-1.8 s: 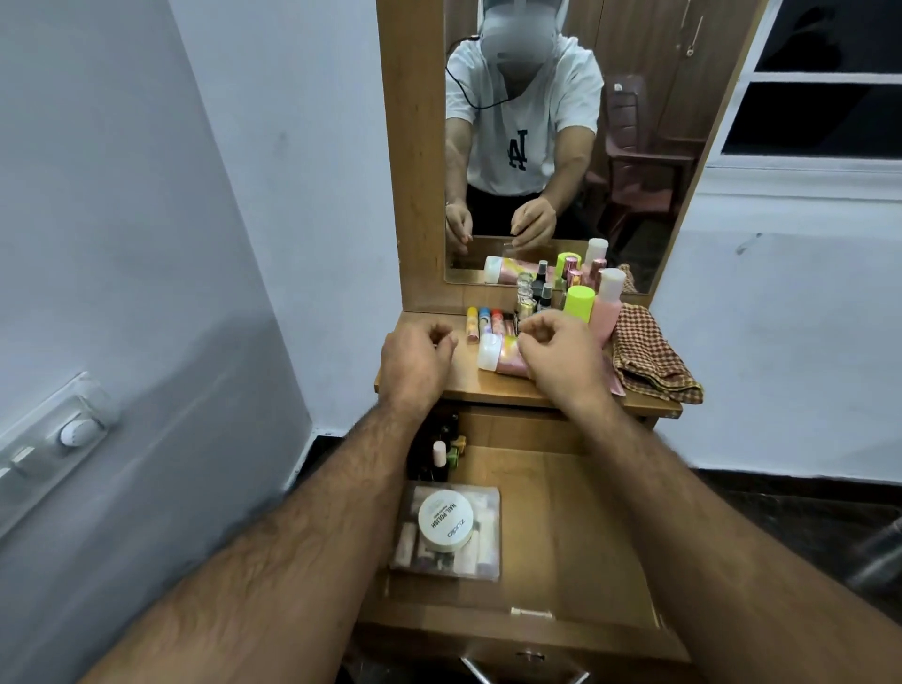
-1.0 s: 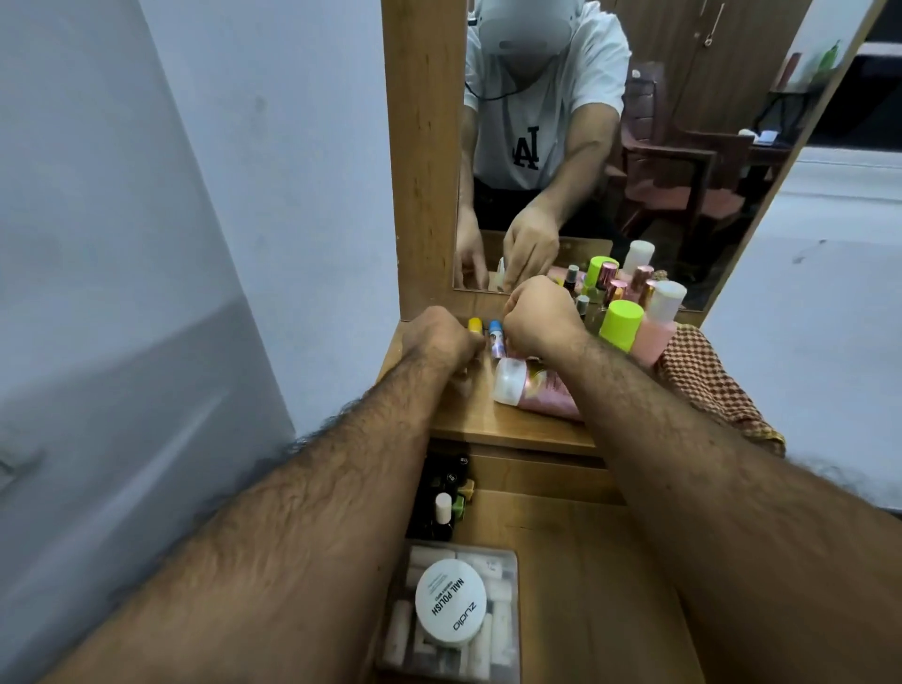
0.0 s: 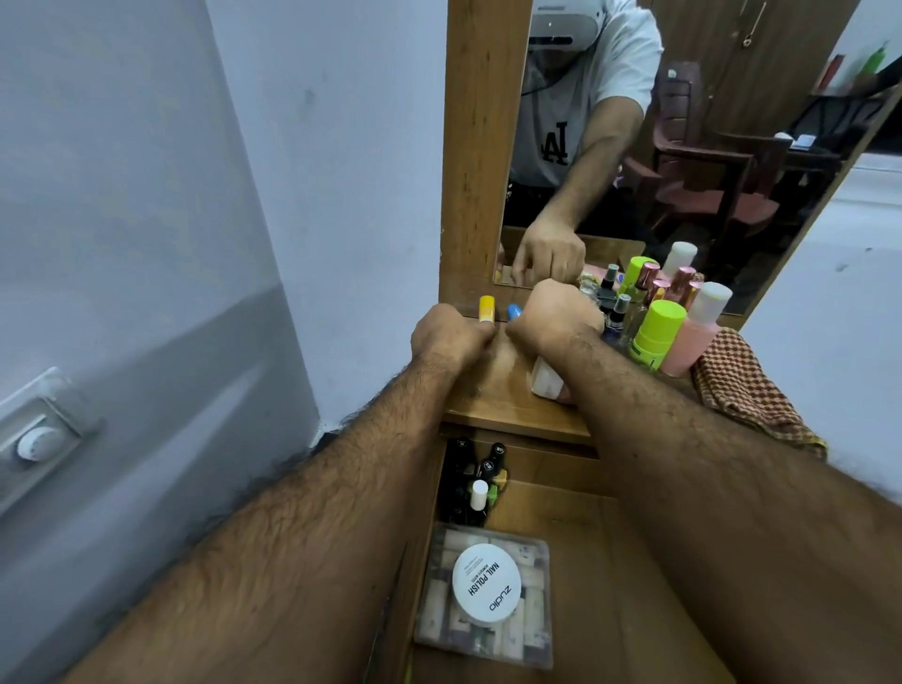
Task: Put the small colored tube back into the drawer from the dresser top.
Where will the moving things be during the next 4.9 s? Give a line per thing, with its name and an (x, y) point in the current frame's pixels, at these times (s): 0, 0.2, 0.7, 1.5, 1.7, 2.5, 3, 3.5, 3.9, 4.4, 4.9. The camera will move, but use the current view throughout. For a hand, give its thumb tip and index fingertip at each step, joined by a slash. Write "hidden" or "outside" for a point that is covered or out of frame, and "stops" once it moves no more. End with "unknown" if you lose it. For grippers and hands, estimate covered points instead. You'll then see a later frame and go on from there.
yellow-capped lip balm tube: (486, 313) (477, 301) (556, 419) (555, 489) (538, 497) (573, 536) (566, 514) (546, 505) (547, 506) (552, 505) (555, 508)
blue-capped lip balm tube: (514, 315) (527, 283) (617, 413) (592, 511) (567, 505) (562, 498) stops
left hand: (491, 322)/(473, 338) (483, 313)/(476, 337) (546, 442)/(541, 442) (555, 509)/(553, 531) (544, 518)/(545, 543) (533, 521)/(540, 519) (548, 524)/(557, 508) (530, 530)/(539, 493) (526, 525)/(530, 485) (528, 530)/(534, 474) (531, 533)/(535, 465)
right hand: (516, 321)/(530, 317) (523, 288)/(547, 294) (612, 421)/(630, 437) (609, 512)/(605, 507) (591, 501)/(581, 496) (605, 556)/(600, 543) (592, 525)/(610, 496) (561, 510)/(568, 507) (568, 511)/(573, 504) (568, 515)/(571, 497) (579, 512)/(584, 504)

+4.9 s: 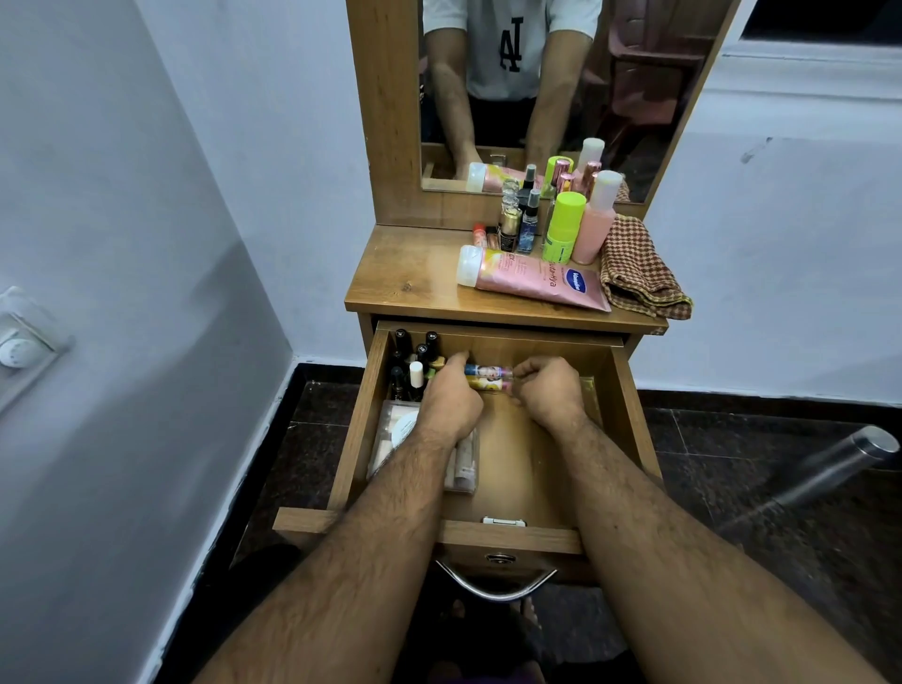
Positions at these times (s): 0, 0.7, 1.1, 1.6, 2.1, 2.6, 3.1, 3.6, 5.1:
red-capped lip balm tube: (479, 237) (479, 237) (479, 237) (479, 237) (479, 237) (479, 237) (479, 237) (466, 225) (426, 247)
black-capped lip balm tube: (492, 238) (492, 238) (492, 238) (492, 238) (492, 238) (492, 238) (492, 238) (492, 238) (470, 195)
left hand: (460, 398)/(466, 347) (454, 396)/(468, 350) (463, 404)/(486, 358) (470, 402)/(485, 380) (465, 405)/(485, 378) (474, 388)/(496, 367) (476, 210)/(460, 220) (477, 221)/(457, 237) (433, 267)/(415, 270)
right hand: (507, 386)/(509, 377) (528, 387)/(523, 375) (520, 404)/(515, 390) (521, 398)/(510, 390) (529, 398)/(514, 391) (529, 349)/(521, 344) (531, 217)/(523, 225) (510, 228)/(501, 232) (477, 201)/(486, 197)

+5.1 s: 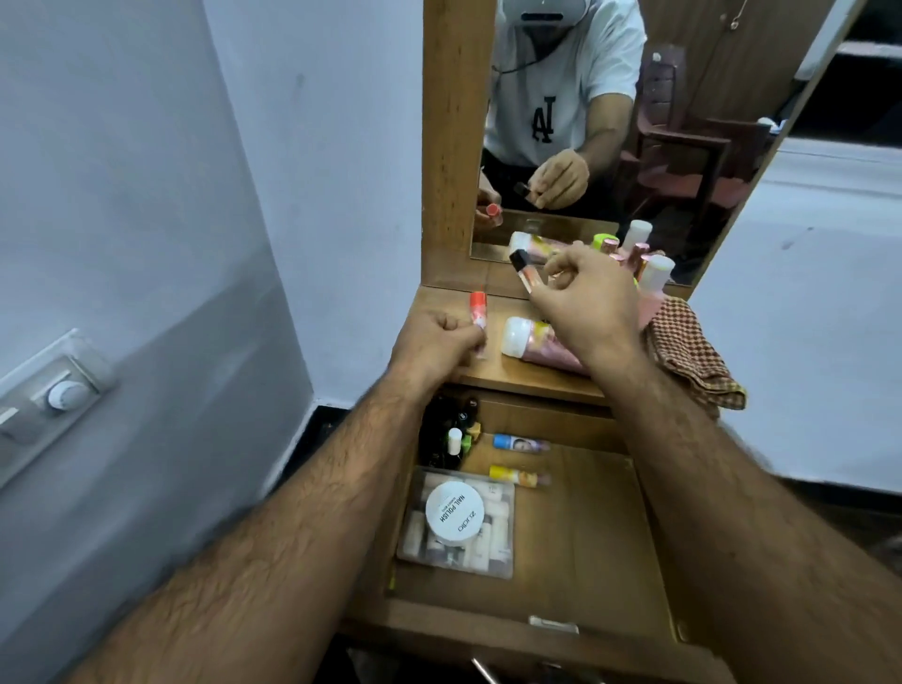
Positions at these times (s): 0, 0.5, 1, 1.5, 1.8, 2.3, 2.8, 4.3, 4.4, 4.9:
red-capped lip balm tube: (479, 319) (528, 469) (546, 480) (542, 487) (533, 471) (522, 472) stops
black-capped lip balm tube: (527, 274) (601, 466) (605, 470) (600, 464) (601, 455) (578, 458) (573, 451) (524, 484) (524, 484) (511, 481)
left hand: (483, 339)/(466, 341) (540, 469)/(538, 468) (527, 465)/(517, 464) (495, 462)/(495, 448) (500, 468)/(495, 445) (486, 464)/(490, 454) (486, 469)/(491, 459) (483, 472)/(485, 462) (483, 472)/(485, 462) (477, 466)/(478, 451)
right hand: (534, 279)/(542, 275) (584, 475)/(581, 468) (562, 484)/(567, 479) (568, 480)/(577, 472) (563, 465)/(573, 460) (537, 467)/(543, 467) (549, 457)/(557, 449) (528, 473)/(528, 471) (536, 473)/(538, 473) (540, 478)/(542, 471)

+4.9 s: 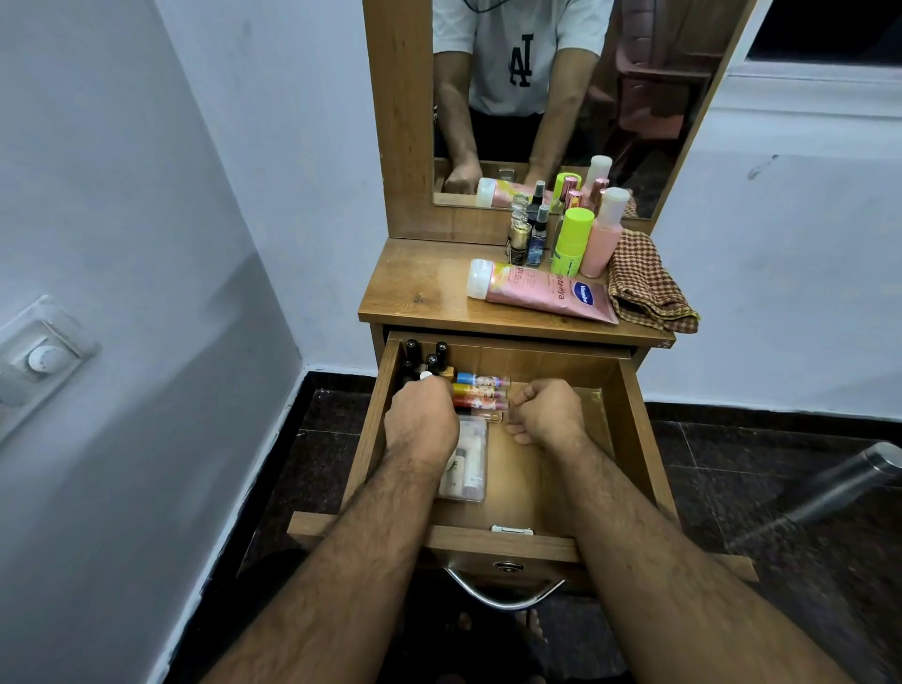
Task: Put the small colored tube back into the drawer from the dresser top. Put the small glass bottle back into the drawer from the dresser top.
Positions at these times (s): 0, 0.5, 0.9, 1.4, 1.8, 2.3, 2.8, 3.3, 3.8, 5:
left hand: (449, 403)/(450, 390) (447, 408)/(451, 399) (446, 411)/(450, 398) (448, 411)/(452, 399) (447, 411)/(451, 398) (446, 411)/(449, 395) (448, 404)/(448, 399) (484, 367)/(488, 350) (511, 211)/(504, 198) (511, 232)/(509, 217)
right hand: (511, 412)/(512, 405) (507, 413)/(512, 403) (516, 396)/(509, 387) (513, 396)/(508, 378) (511, 394)/(507, 377) (516, 396)/(512, 388) (516, 402)/(514, 393) (533, 365)/(526, 358) (574, 234)/(567, 230) (545, 219)/(537, 210)

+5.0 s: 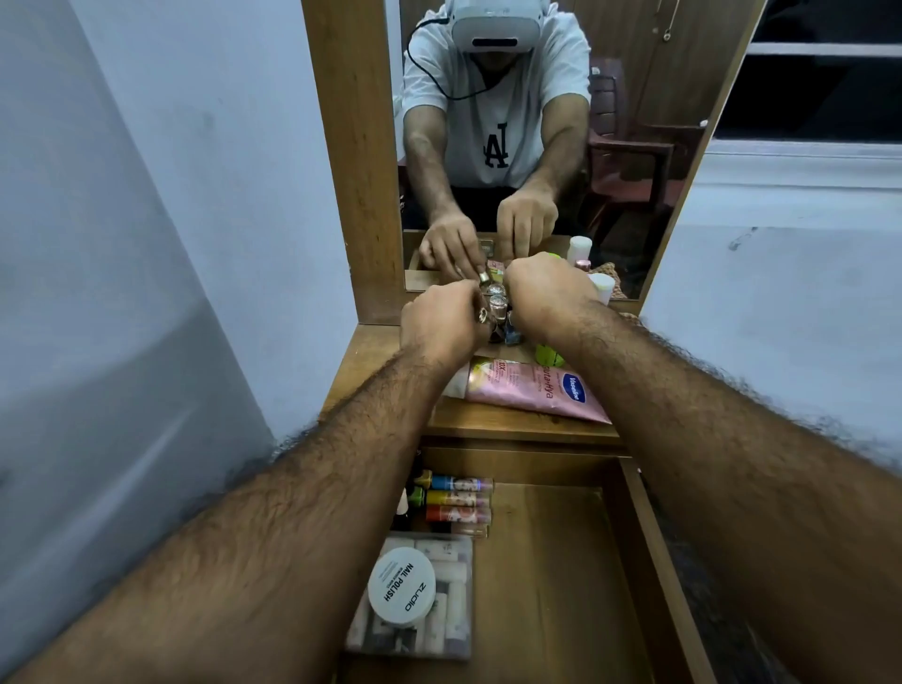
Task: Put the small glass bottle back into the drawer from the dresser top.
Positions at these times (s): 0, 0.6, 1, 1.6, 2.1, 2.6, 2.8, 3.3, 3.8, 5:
gold-capped small glass bottle: (483, 319) (485, 413) (504, 511) (511, 485) stops
small blue glass spray bottle: (512, 327) (545, 417) (547, 524) (541, 483) (540, 479) (531, 477) (530, 477) (531, 476) (530, 473) (539, 476)
left hand: (489, 321)/(486, 304) (498, 428)/(491, 406) (510, 520)/(500, 500) (508, 498)/(491, 483) (502, 487)/(485, 485) (510, 486)/(488, 485) stops
right hand: (526, 308)/(515, 300) (554, 408)/(563, 401) (560, 511)/(555, 511) (549, 497)/(545, 479) (540, 492)/(544, 470) (531, 492)/(537, 475) (532, 494)/(537, 479) (538, 497)/(540, 482) (521, 489)/(532, 484) (530, 493)/(542, 492)

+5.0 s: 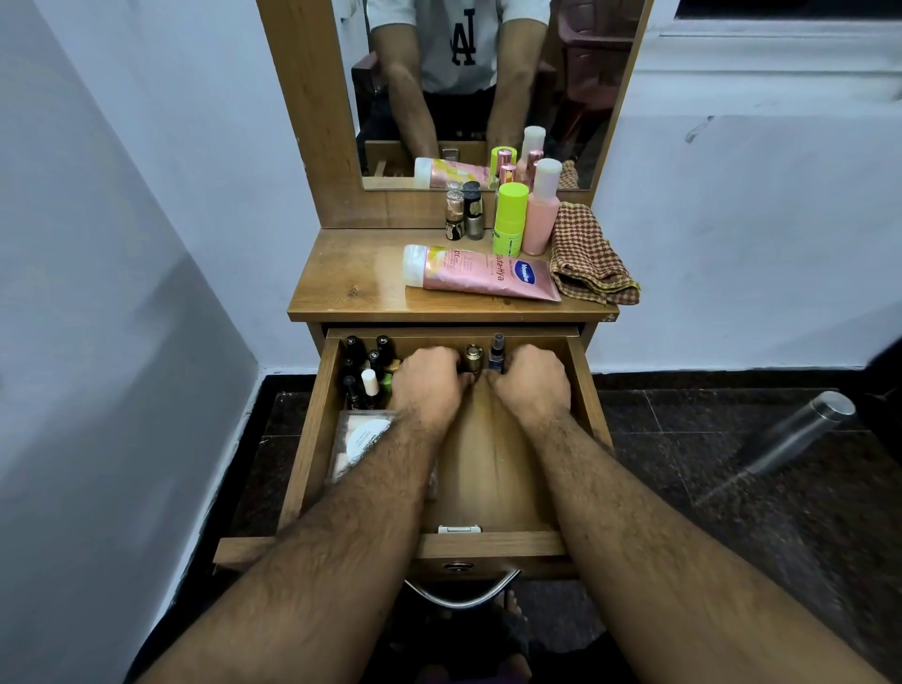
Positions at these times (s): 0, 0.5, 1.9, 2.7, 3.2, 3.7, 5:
silver-capped small glass bottle: (454, 219) (454, 219) (435, 200) (445, 353) (469, 380) (471, 379) (474, 375)
dark-capped small glass bottle: (474, 217) (474, 217) hidden (505, 340) (499, 374) stops
left hand: (469, 371)/(456, 367) (469, 314)/(460, 333) (437, 200)/(433, 179) (451, 364)/(448, 344) (474, 385)/(467, 371) (480, 397)/(469, 380) (477, 396)/(465, 383)
right hand: (488, 371)/(499, 371) (493, 298)/(496, 310) (457, 191)/(456, 193) (499, 350)/(503, 335) (496, 386)/(495, 365) (492, 393)/(499, 373) (504, 391)/(503, 373)

